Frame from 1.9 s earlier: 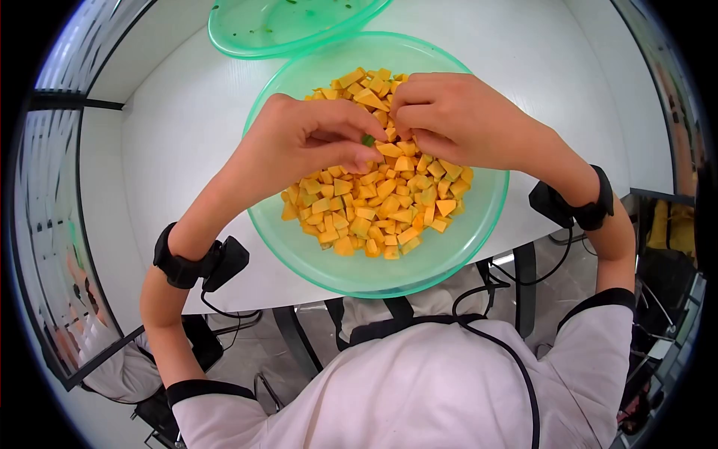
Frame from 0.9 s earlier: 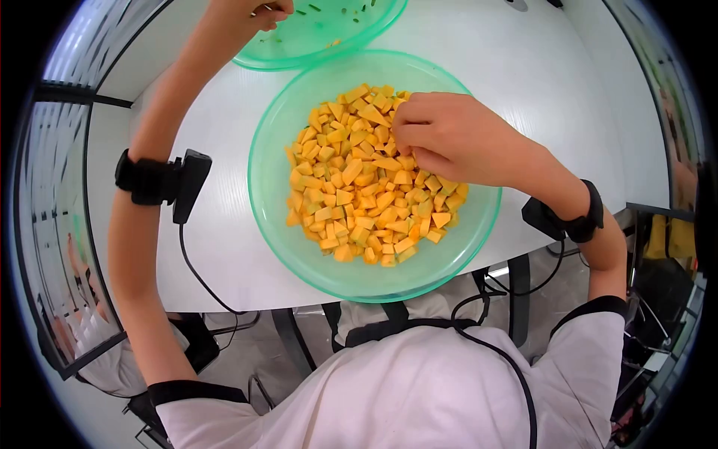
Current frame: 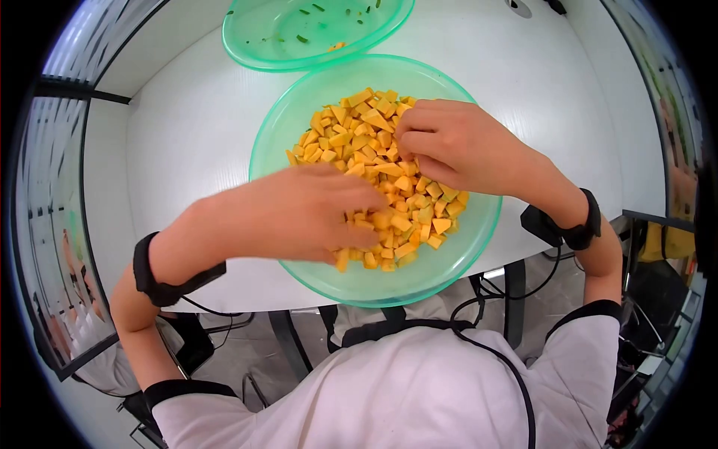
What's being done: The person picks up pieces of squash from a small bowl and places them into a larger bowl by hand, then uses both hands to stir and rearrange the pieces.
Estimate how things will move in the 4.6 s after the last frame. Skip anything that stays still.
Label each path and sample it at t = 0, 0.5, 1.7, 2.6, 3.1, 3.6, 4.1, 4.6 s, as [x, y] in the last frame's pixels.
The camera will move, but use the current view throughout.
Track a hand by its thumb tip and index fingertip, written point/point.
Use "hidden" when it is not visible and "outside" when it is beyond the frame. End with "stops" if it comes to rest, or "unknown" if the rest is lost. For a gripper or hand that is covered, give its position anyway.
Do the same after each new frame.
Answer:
small yellow squash piece: hidden hidden hidden hidden hidden hidden [361, 182] [369, 199]
pile of diced squash: [377, 180] [369, 184] [365, 192] [368, 189] [371, 184] [374, 182] [367, 187] [366, 190]
left hand: [332, 255]/[370, 241] [313, 195]/[313, 172] [329, 157]/[317, 152] [325, 155]/[320, 146] [324, 178]/[338, 141] [354, 197]/[352, 182] [348, 192]/[340, 174] [357, 214]/[356, 200]
right hand: [423, 153]/[417, 152] [409, 180]/[393, 171] [403, 221]/[368, 221] [434, 254]/[427, 242] [407, 165]/[403, 156] [385, 174]/[382, 165] [374, 197]/[368, 173] [380, 210]/[371, 197]

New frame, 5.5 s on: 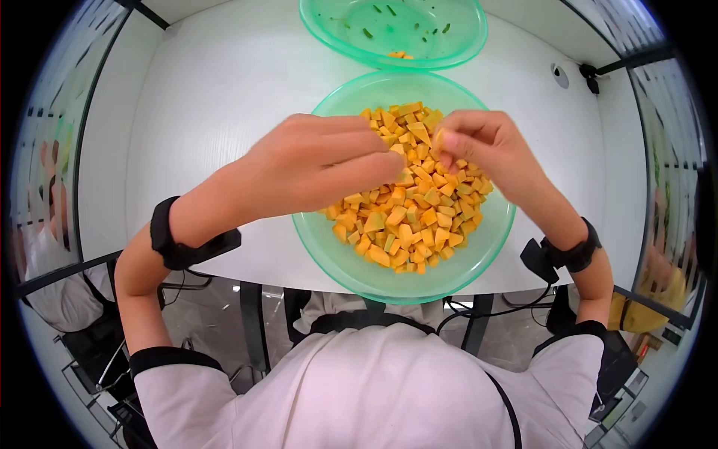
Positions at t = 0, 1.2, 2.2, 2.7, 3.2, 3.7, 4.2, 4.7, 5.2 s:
pile of diced squash: [406, 189] [404, 188] [413, 187] [417, 190] [425, 191] [410, 185] [401, 185] [409, 186] [411, 179]
left hand: [365, 177]/[388, 163] [388, 137]/[411, 121] [402, 183]/[434, 147] [383, 204]/[423, 197] [388, 231]/[410, 222] [436, 267]/[472, 231] [430, 250]/[454, 240] [360, 218]/[395, 210] [362, 187]/[378, 167]
right hand: [438, 141]/[434, 150] [443, 177]/[466, 178] [445, 161]/[461, 167] [447, 158]/[460, 166] [454, 137]/[454, 140] [462, 150]/[451, 134] [462, 148]/[446, 137] [458, 155]/[446, 141] [455, 153]/[447, 137]

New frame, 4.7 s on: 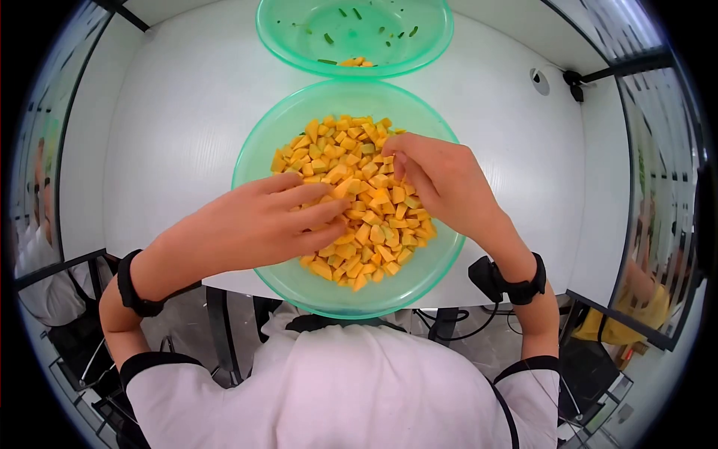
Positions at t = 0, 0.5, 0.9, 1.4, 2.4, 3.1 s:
left hand: [305, 232]/[338, 225] [301, 203]/[316, 184] [333, 229]/[349, 173] [335, 218]/[336, 148] [299, 137]/[297, 92] [283, 124]/[297, 97]

